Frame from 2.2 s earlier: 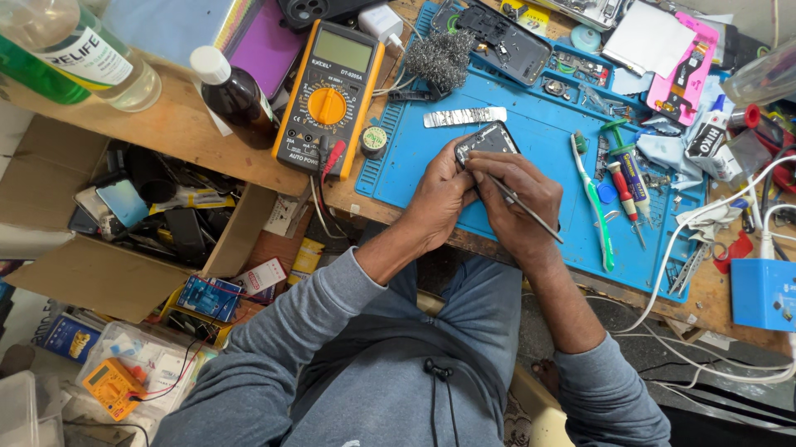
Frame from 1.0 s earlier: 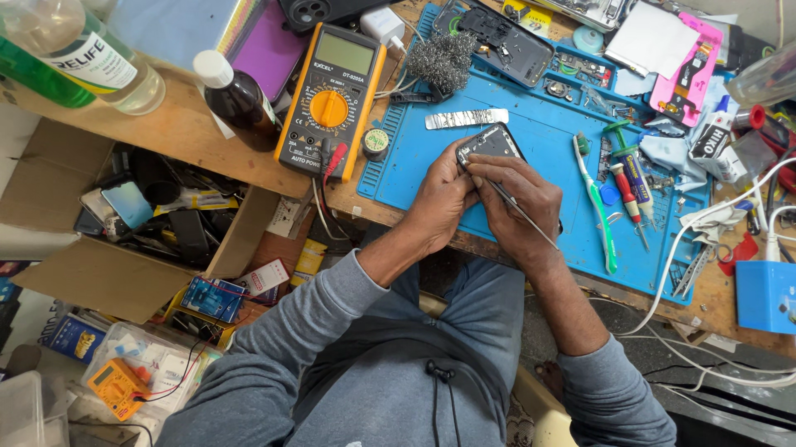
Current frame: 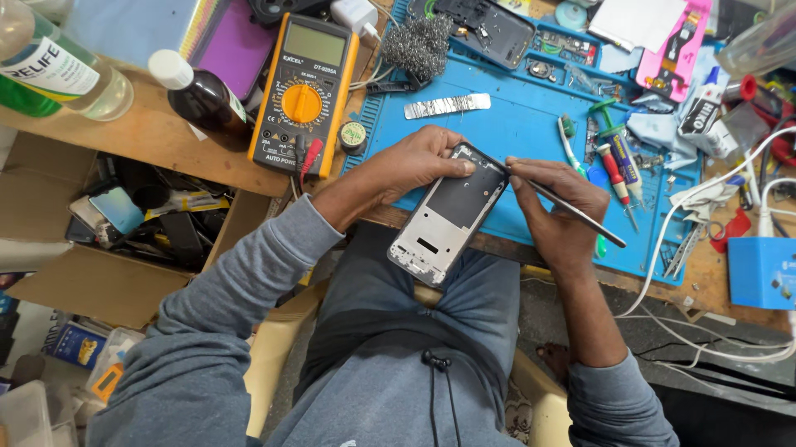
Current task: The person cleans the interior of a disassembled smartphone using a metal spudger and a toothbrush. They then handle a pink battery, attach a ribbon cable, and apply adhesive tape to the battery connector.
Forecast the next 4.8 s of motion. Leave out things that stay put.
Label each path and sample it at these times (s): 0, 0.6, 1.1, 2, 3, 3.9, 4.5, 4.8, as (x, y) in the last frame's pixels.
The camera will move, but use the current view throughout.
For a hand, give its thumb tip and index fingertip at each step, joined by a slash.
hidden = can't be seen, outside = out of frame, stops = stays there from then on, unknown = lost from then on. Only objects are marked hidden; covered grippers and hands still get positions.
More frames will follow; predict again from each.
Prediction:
metal tweezers: (568, 207) (559, 210) (553, 214) (574, 206) (572, 226) (560, 236) stops
left hand: (473, 169)/(481, 166) (480, 177)/(483, 182) (479, 178)/(484, 182) (480, 187)/(485, 193) (483, 191)/(481, 184) (479, 191)/(472, 182) (478, 195)/(475, 180) (477, 194)/(468, 188)
right hand: (514, 176)/(515, 165) (513, 181)/(515, 169) (509, 184)/(512, 174) (524, 181)/(528, 166) (520, 196)/(523, 186) (513, 200)/(517, 191) stops

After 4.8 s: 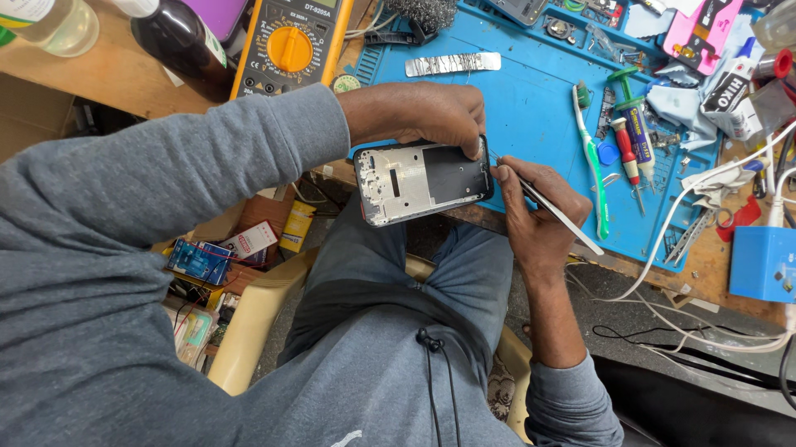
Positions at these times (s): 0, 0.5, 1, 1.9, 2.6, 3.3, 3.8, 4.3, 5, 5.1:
smartphone frame: (424, 180) (420, 181) (415, 181) (415, 180) (429, 195) (421, 195) (452, 202) (440, 203) (430, 197) (429, 197)
metal tweezers: (553, 211) (543, 212) (543, 212) (536, 211) (525, 210) (526, 199) (541, 156) (526, 91) stops
left hand: (470, 157)/(460, 150) (467, 160)/(464, 152) (463, 160)/(461, 145) (459, 157)/(454, 153) (471, 149)/(470, 154) (468, 150)/(469, 158) (461, 154)/(473, 135) (454, 150)/(470, 140) (447, 144)/(460, 131) (446, 142)/(457, 130)
right hand: (503, 167)/(508, 156) (495, 168)/(501, 157) (497, 174)/(504, 162) (491, 170)/(499, 158) (490, 165)/(497, 148) (490, 160)/(496, 145) (540, 156)/(562, 161) (462, 126)/(469, 124) (453, 117)/(459, 114) (455, 118)/(461, 114)

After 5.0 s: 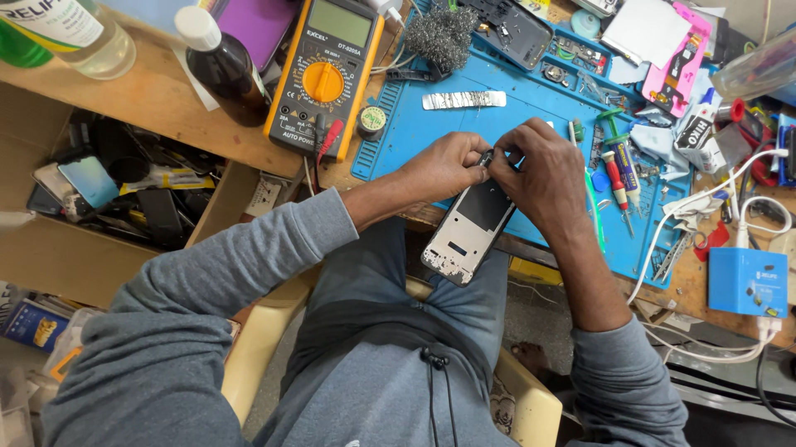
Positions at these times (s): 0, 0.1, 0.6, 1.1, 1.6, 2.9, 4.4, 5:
smartphone frame: (471, 220) (471, 220) (472, 218) (505, 207) (516, 232) (519, 229) (529, 203) (517, 180)
green and white toothbrush: (591, 186) (591, 186) (591, 186) (591, 186) (607, 196) (615, 195) (666, 302) (659, 214)
left hand: (486, 174)/(496, 163) (486, 172)/(494, 162) (488, 173)/(495, 163) (488, 172)/(493, 143) (496, 205)/(503, 176) (496, 202)/(507, 175) (489, 187)/(484, 145) (490, 195)/(469, 127)
right hand: (498, 152)/(503, 150) (499, 153)/(505, 150) (510, 151)/(516, 150) (606, 197)/(621, 181) (597, 209)/(614, 192) (592, 209)/(585, 177) (640, 312)/(650, 287) (627, 234)/(645, 207)

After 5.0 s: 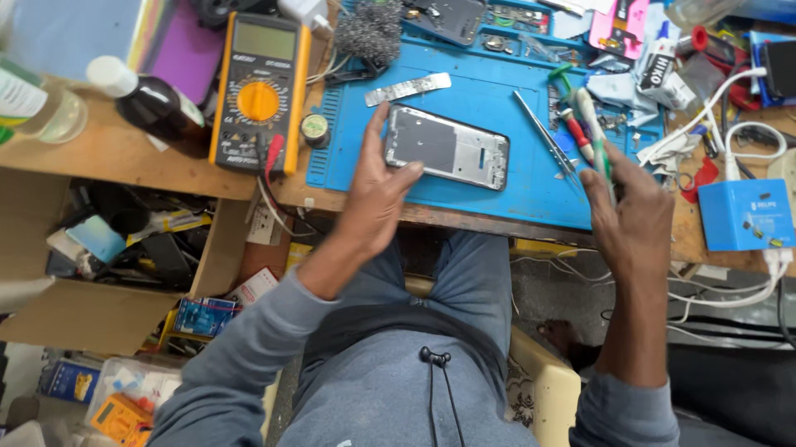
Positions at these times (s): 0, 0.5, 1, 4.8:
smartphone frame: (448, 148) (440, 160) (448, 163) (461, 167)
green and white toothbrush: (601, 151) (511, 213) (574, 222) (639, 182)
left hand: (420, 169)/(388, 103) (397, 194)/(393, 126) (405, 194)/(405, 126) (453, 172)/(449, 115)
right hand: (588, 182)/(601, 149) (526, 236)/(511, 198) (586, 229)/(571, 191) unknown

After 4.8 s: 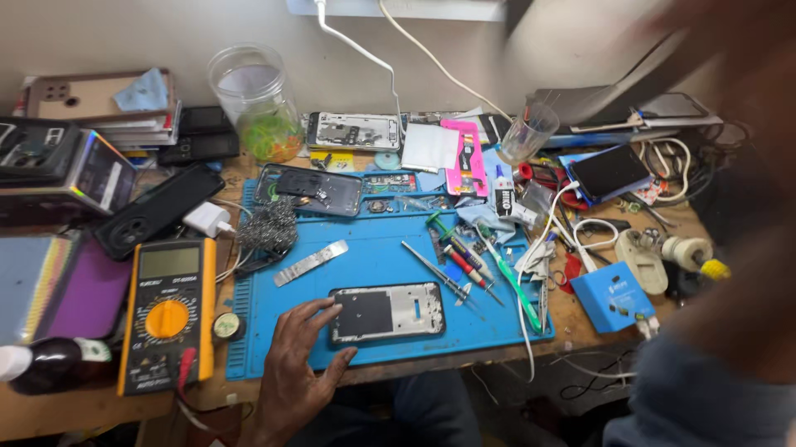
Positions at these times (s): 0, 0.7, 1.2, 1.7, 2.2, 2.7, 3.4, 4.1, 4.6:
pink phone panel with ribbon cable: (464, 156) (464, 156) (463, 155) (421, 277) (412, 313) (386, 301) (409, 357) (414, 365) (408, 372)
left hand: (353, 351)/(337, 305) (302, 409)/(279, 370) (317, 413)/(293, 367) (395, 364)/(402, 304) (395, 356)/(404, 317) (355, 337)/(371, 306) (350, 375)/(419, 355) (362, 388)/(431, 360) (374, 403)/(421, 363)
right hand: (617, 41)/outside (455, 256)/(435, 228) (452, 193)/(492, 150) (437, 355)/(471, 292) (432, 359)/(434, 344) (483, 442)/(481, 421) (416, 432)/(402, 419) (419, 434)/(415, 420) (515, 317)/(513, 322)

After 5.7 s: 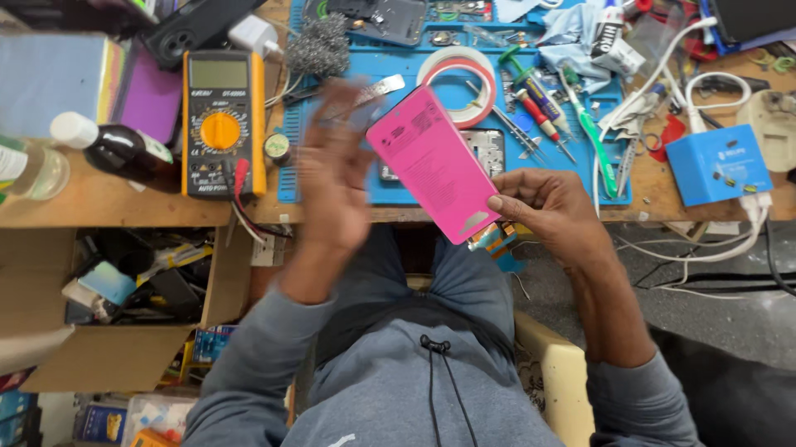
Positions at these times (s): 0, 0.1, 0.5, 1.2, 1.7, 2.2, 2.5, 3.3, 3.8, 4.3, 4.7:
pink phone panel with ribbon cable: (435, 164) (434, 174) (407, 248) (461, 243) (442, 257) (423, 255) (354, 223) (386, 239) (395, 258) (403, 279) (402, 291)
small metal blade: hidden hidden hidden hidden hidden hidden hidden hidden (516, 140) (428, 207) (426, 215)
left hand: (332, 124)/(345, 84) (285, 110)/(285, 55) (422, 235)/(428, 218) (456, 222)/(457, 192) (449, 204)/(455, 158) (423, 204)/(431, 167) (342, 167)/(338, 128) (386, 184)/(390, 147) (398, 204)/(410, 180) (409, 211)/(389, 176) (412, 222)/(391, 184)
right hand: (495, 204)/(487, 192) (494, 206)/(483, 194) (464, 249)/(455, 224) (487, 219)/(484, 203) (462, 231)/(458, 216) (546, 160)/(549, 145) (533, 165)/(539, 135) (538, 165)/(531, 161) (527, 136)/(516, 122) (440, 210)/(439, 192) (434, 222)/(433, 205)

